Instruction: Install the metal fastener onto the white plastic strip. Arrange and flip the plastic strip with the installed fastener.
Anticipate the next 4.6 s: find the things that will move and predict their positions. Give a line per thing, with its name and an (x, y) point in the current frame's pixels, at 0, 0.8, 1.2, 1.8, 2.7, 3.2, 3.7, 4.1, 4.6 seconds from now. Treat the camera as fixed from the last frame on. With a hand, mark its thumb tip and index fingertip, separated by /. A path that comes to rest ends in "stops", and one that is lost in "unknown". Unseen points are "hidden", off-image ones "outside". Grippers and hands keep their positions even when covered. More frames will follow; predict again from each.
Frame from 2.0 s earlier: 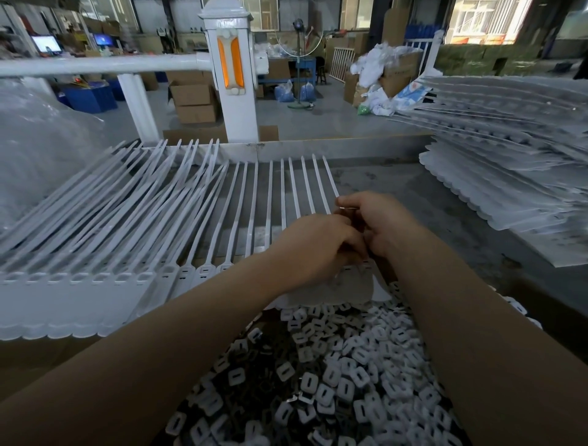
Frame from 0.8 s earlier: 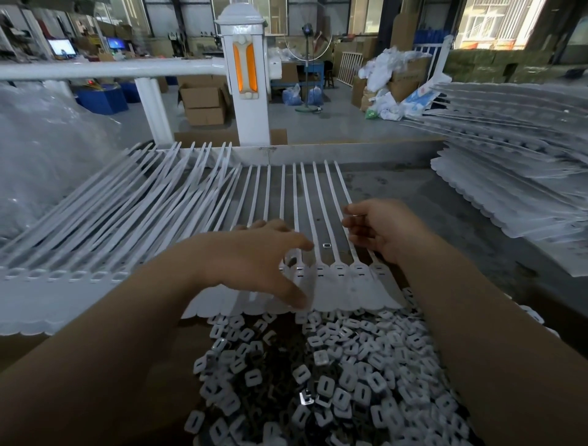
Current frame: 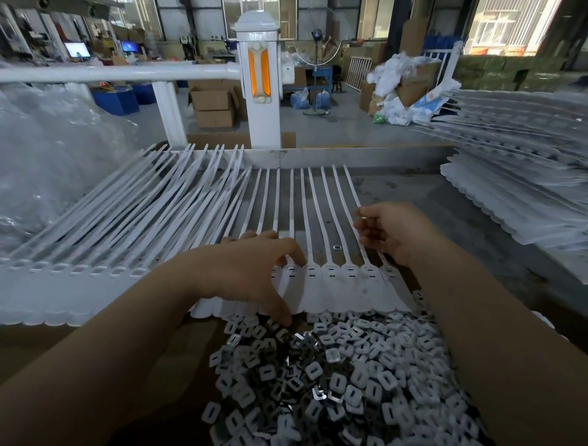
white plastic seal strip: (298, 259) (297, 217) (304, 207) (303, 210) (294, 224) (291, 227) stops
white plastic seal strip: hidden hidden hidden hidden (112, 262) (99, 255) (99, 256) (202, 178) (137, 173)
stack of white plastic seal strips: (106, 256) (106, 256) (106, 256) (106, 256) (106, 256) (49, 269) (48, 274) (61, 279) (61, 279)
left hand: (294, 323)/(312, 261) (298, 277)/(309, 214) (294, 261)/(305, 204) (296, 240)/(293, 217) (279, 244)/(278, 216) (215, 263)/(184, 260) (197, 233)/(169, 251) (215, 145)/(209, 167) (317, 255)/(277, 282)
right hand: (358, 214)/(354, 216) (366, 192)/(365, 199) (371, 211)/(368, 189) (377, 209)/(375, 184) (303, 247)/(293, 247) (268, 260)/(269, 264) (253, 262)/(249, 274) (224, 202)/(214, 203) (273, 183)/(248, 160)

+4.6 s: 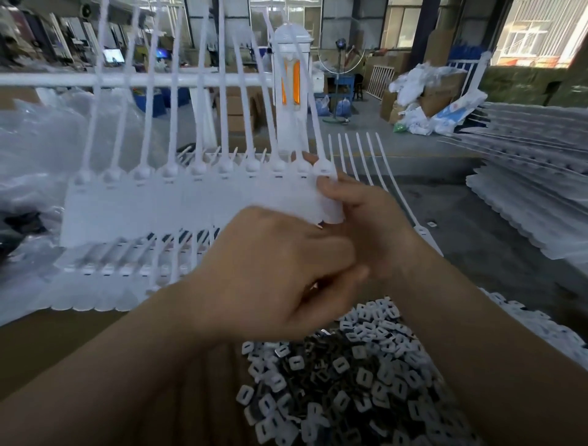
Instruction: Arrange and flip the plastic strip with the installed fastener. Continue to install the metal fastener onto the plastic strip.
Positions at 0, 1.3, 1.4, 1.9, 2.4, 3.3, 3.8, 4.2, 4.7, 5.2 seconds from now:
white plastic seal strip: (200, 170) (270, 155) (276, 162) (335, 230) (351, 253) (346, 244) (382, 254) (361, 243) stops
stack of white plastic seal strips: (147, 262) (191, 267) (150, 235) (145, 256) stops
small metal fastener: hidden hidden hidden hidden hidden hidden (296, 260) (289, 244) (289, 240) (293, 243)
left hand: (360, 252)/(326, 273) (175, 263)/(228, 262) (183, 318)/(214, 282) (265, 264)/(252, 210) (272, 282)/(303, 247) (261, 286)/(299, 269) (267, 282)/(297, 264) (288, 248)/(288, 251) (290, 242)/(293, 246) (287, 240)/(290, 243)
right hand: (312, 185)/(288, 164) (361, 169)/(349, 153) (365, 173)/(365, 167) (413, 214)/(409, 219) (413, 238)/(429, 247) (297, 305)/(286, 304) (295, 247)/(292, 253) (292, 240)/(289, 243) (294, 235)/(285, 237) (297, 236)/(289, 227)

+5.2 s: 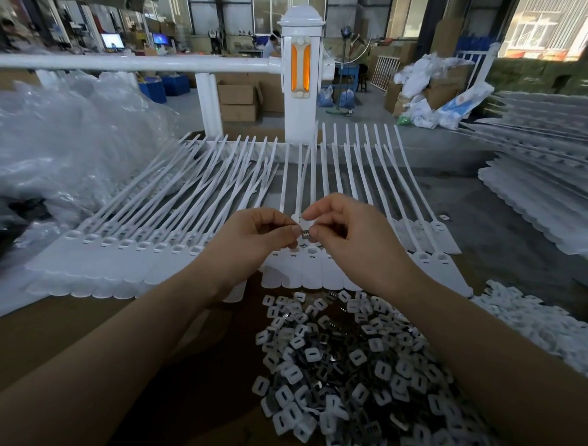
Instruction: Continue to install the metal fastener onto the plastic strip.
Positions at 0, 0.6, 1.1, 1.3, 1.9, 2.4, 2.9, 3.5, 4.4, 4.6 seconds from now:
small metal fastener: (305, 234) (280, 243) (276, 247) (276, 248) (277, 249) hidden hidden hidden hidden hidden
small metal fastener: hidden hidden hidden hidden hidden hidden hidden hidden (309, 219) (313, 237)
left hand: (299, 230)/(302, 234) (281, 232)/(278, 242) (279, 241)/(270, 245) (277, 243)/(269, 247) (280, 244)/(267, 247) (284, 249)/(274, 243) (308, 295)/(308, 288) (313, 291)/(312, 287) (302, 223)/(307, 224) (311, 235)/(312, 237)
right hand: (310, 226)/(302, 217) (314, 255)/(307, 248) (317, 258)/(307, 249) (314, 257)/(307, 249) (315, 259)/(307, 251) (316, 258)/(307, 250) (309, 254)/(307, 250) (310, 254)/(309, 251) (313, 234)/(315, 239) (312, 239)/(313, 240)

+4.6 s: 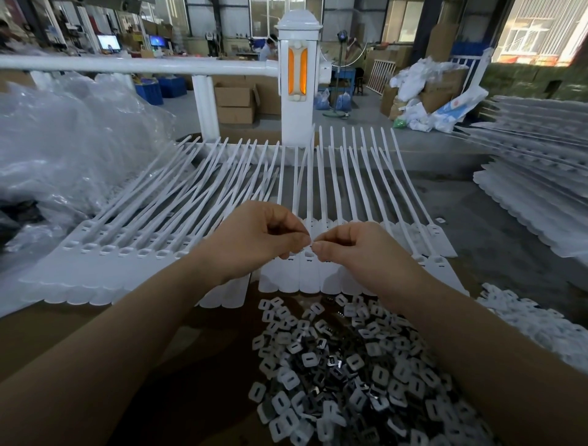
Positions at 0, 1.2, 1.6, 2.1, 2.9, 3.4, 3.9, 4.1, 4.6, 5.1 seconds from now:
small metal fastener: (310, 241) (275, 250) (275, 252) hidden hidden hidden hidden hidden hidden hidden
small metal fastener: hidden hidden hidden hidden (332, 311) (302, 256) (304, 254) (307, 252) (309, 249) (293, 251)
left hand: (307, 239)/(308, 241) (275, 241)/(265, 249) (279, 253)/(264, 246) (320, 301)/(325, 294) (321, 304)/(336, 303) (298, 260)/(301, 252) (302, 259)/(304, 250) (299, 254)/(304, 248) (307, 248)/(306, 252) (295, 241)/(288, 248)
right hand: (309, 242)/(310, 244) (313, 245)/(306, 245) (312, 247)/(304, 248) (314, 246)/(307, 249) (316, 244)/(306, 248) (313, 255)/(307, 251) (304, 248)/(302, 254) (311, 241)/(303, 250) (310, 241)/(304, 249) (318, 238)/(311, 241)

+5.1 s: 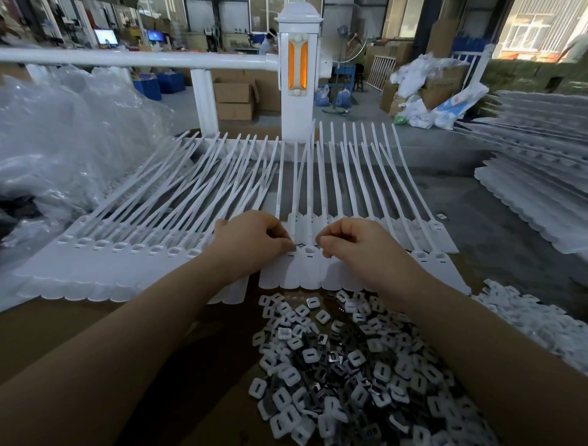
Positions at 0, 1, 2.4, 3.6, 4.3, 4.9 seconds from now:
left hand: (296, 237)/(289, 244) (292, 245)/(296, 244) (287, 229)/(292, 232) (300, 249)/(284, 244) (295, 247)/(286, 247) (311, 249)/(308, 245)
right hand: (319, 233)/(312, 236) (318, 238)/(312, 238) (317, 238)/(309, 244) (315, 242)/(309, 242) (315, 241)/(308, 244) (316, 248)/(314, 251)

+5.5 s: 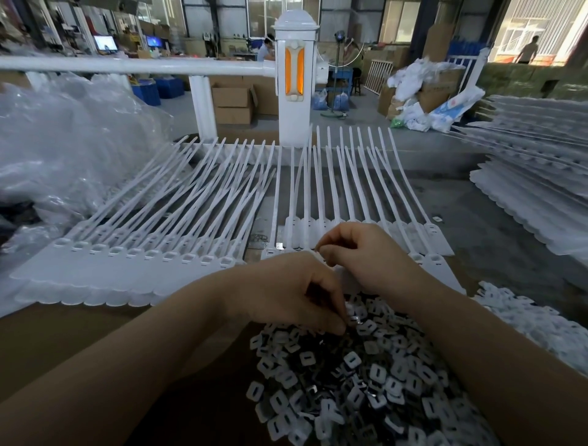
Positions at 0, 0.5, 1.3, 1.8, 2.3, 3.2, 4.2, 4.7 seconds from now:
small metal fastener: (348, 326) (313, 242) (313, 240) (307, 250) (308, 253) hidden (308, 253) hidden
small metal fastener: hidden hidden hidden hidden hidden (345, 300) (305, 237) (308, 249)
left hand: (344, 324)/(351, 321) (315, 244)/(314, 244) (311, 231)/(311, 241) (309, 241)/(304, 248) (310, 246)/(304, 248) (341, 300)/(350, 296) (303, 231)/(303, 235) (308, 240)/(308, 244)
right hand: (319, 245)/(314, 246) (316, 238)/(313, 240) (318, 233)/(314, 242) (322, 234)/(313, 237) (322, 235)/(312, 236) stops

